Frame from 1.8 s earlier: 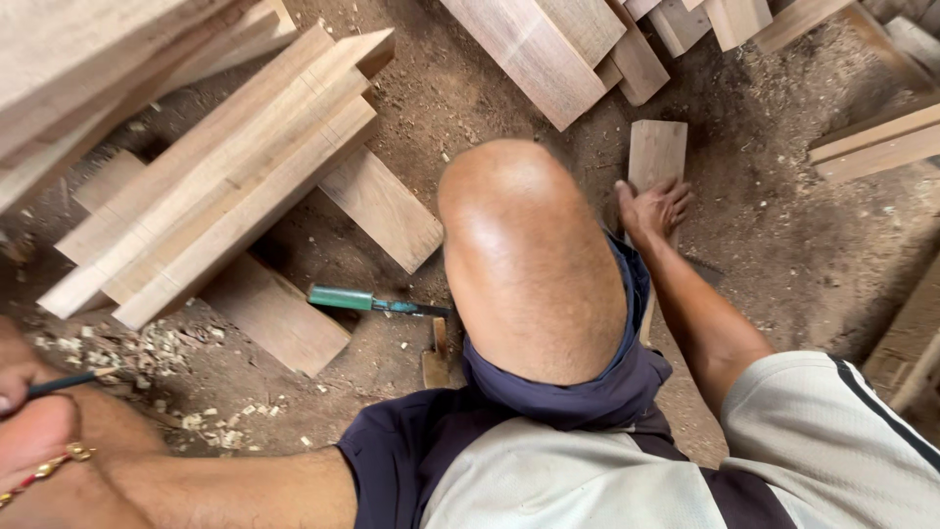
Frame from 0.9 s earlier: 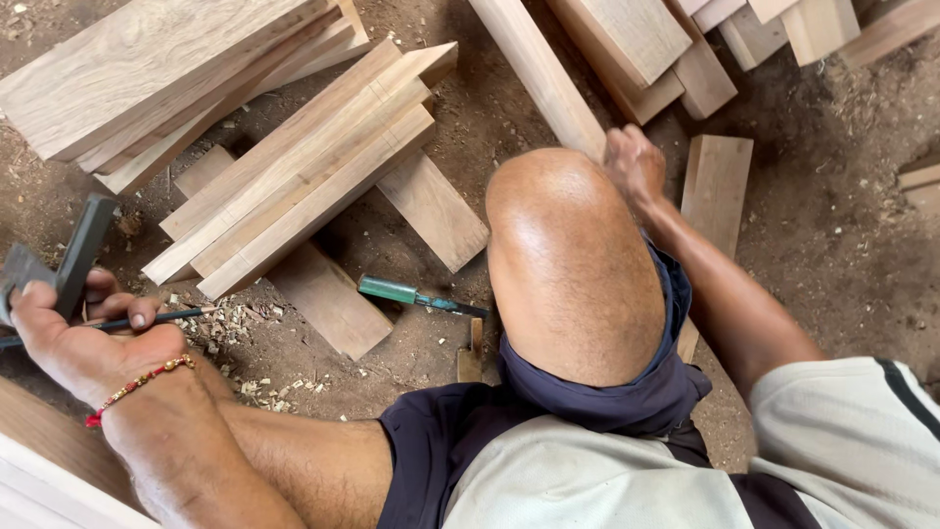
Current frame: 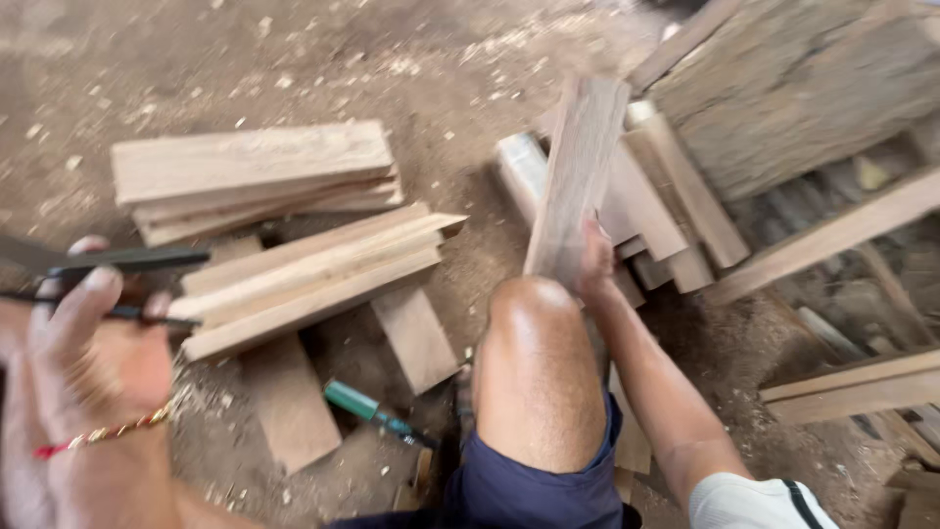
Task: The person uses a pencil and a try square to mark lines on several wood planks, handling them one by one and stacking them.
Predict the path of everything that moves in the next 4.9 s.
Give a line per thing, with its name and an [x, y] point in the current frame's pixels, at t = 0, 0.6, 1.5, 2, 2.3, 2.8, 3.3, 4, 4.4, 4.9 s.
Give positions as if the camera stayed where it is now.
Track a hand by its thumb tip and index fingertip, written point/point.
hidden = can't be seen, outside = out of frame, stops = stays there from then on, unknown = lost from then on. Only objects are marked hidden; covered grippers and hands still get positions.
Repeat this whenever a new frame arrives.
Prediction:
metal try square with black handle: [59, 260] [136, 341] [264, 425] [252, 408] [165, 445] [171, 475] [172, 450] [138, 487] [137, 467] [147, 472]
blue pencil with yellow end: [96, 309] [168, 364] [249, 428] [281, 407] [242, 408] [247, 403] [253, 401] [219, 428] stops
pale flat wood plank: [577, 179] [704, 206] [462, 334] [447, 327] [443, 319] [435, 328] [429, 331] [389, 360] [386, 357] [384, 349]
left hand: [107, 285]/[90, 260] [176, 342]/[179, 362] [289, 412]/[292, 408] [321, 386]/[328, 387] [299, 379]/[285, 369] [280, 394]/[282, 391] [282, 385]/[274, 385] [258, 404]/[246, 404] [248, 400]/[249, 408] [235, 394]/[247, 402]
right hand: [595, 215]/[574, 211] [664, 201]/[634, 196] [437, 324]/[411, 341] [449, 306]/[420, 321] [457, 306]/[449, 295] [452, 316]/[453, 319] [433, 325]/[440, 328] [404, 345]/[403, 358] [402, 346]/[419, 355] [466, 308]/[484, 291]

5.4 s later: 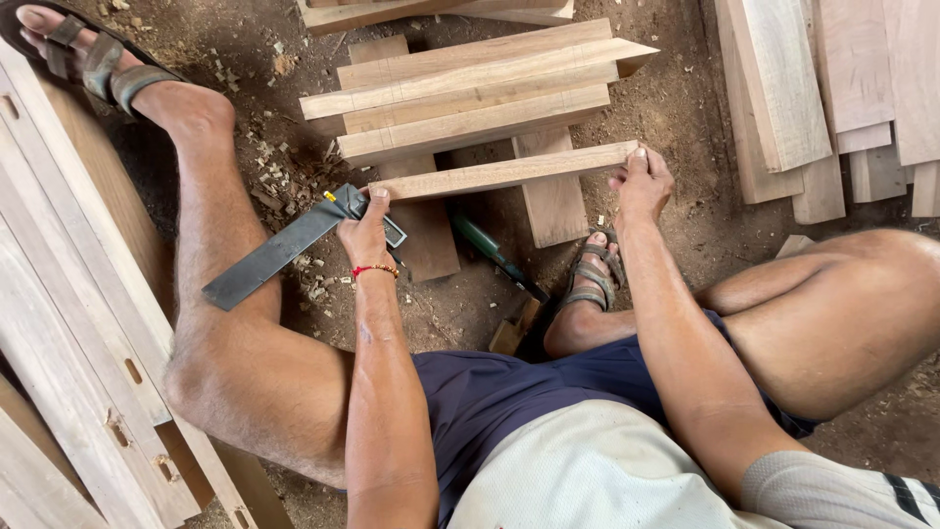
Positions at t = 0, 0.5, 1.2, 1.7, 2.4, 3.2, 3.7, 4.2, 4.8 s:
metal try square with black handle: [294, 241] [264, 236] [269, 233] [274, 233] [287, 240] [285, 225] [287, 232] [287, 228] [316, 196]
blue pencil with yellow end: [345, 207] [328, 203] [334, 209] [336, 208] [330, 203] [339, 194] [340, 196] [341, 191] [378, 168]
pale flat wood plank: [502, 172] [474, 153] [475, 144] [482, 143] [491, 145] stops
left hand: [383, 196]/[375, 192] [357, 183]/[341, 172] [362, 182]/[339, 170] [367, 183]/[344, 169] [363, 189]/[341, 181] [377, 190]/[358, 164] [379, 191]/[371, 184] [380, 189]/[370, 180] [402, 160]/[412, 169]
right hand: [638, 156]/[634, 145] [614, 144]/[613, 126] [610, 130]/[618, 106] [620, 129]/[624, 105] [615, 129]/[618, 108] [615, 130]/[619, 107] [610, 134]/[615, 109] [608, 134]/[618, 106] [488, 192]/[485, 178]

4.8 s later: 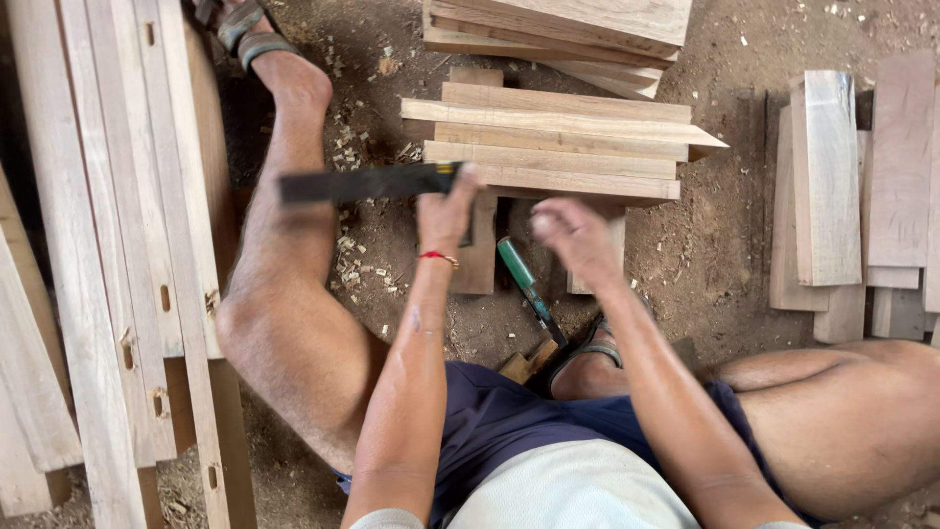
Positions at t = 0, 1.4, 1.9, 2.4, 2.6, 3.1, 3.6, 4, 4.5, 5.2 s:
metal try square with black handle: [382, 182] [497, 131] [498, 129] [494, 130] [495, 130] [495, 130] [493, 132] stops
blue pencil with yellow end: [446, 173] [455, 202] [477, 213] [462, 207] [463, 205] [463, 205] [465, 205] [464, 214] [444, 200] [448, 197]
left hand: [473, 172]/[476, 183] [465, 186]/[461, 168] [484, 204]/[473, 178] [471, 198]/[464, 172] [472, 198]/[463, 172] [473, 197]/[466, 170] [474, 197]/[468, 171] [471, 211]/[474, 205] [452, 194]/[453, 176] [459, 192]/[456, 169]
right hand: [543, 224]/[542, 210] [522, 218]/[518, 183] [520, 217]/[520, 182] [524, 219]/[517, 182] [524, 219]/[517, 183] [524, 218]/[517, 186] [524, 217]/[516, 185] [520, 220]/[515, 186] [516, 218]/[511, 185] [514, 218]/[507, 186]

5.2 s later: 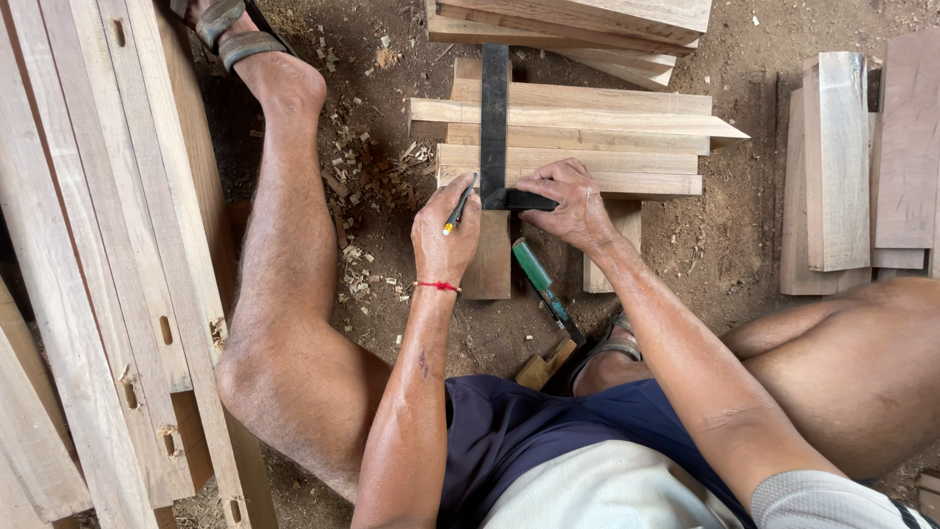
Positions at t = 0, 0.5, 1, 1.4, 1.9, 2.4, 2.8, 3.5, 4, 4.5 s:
metal try square with black handle: [493, 131] [491, 131] [492, 133] [492, 132] [490, 136] [595, 134] [628, 169] [610, 164] stops
blue pencil with yellow end: [461, 204] [463, 206] [463, 207] [464, 208] [483, 206] [603, 203] [824, 249] [723, 252] [675, 244] [667, 245]
left hand: [472, 198]/[468, 174] [474, 199]/[468, 175] [475, 199]/[469, 175] [477, 196]/[470, 173] [507, 210]/[498, 241] [642, 215]/[642, 196] [602, 243]/[657, 211] [570, 246]/[614, 205] stops
right hand: [525, 220]/[519, 188] [525, 221]/[518, 188] [525, 220]/[516, 189] [526, 220]/[516, 189] [517, 218]/[515, 189] [617, 214]/[595, 204] [857, 247]/[786, 243] [701, 228]/[682, 231] [655, 220]/[658, 208] [646, 220]/[650, 206]

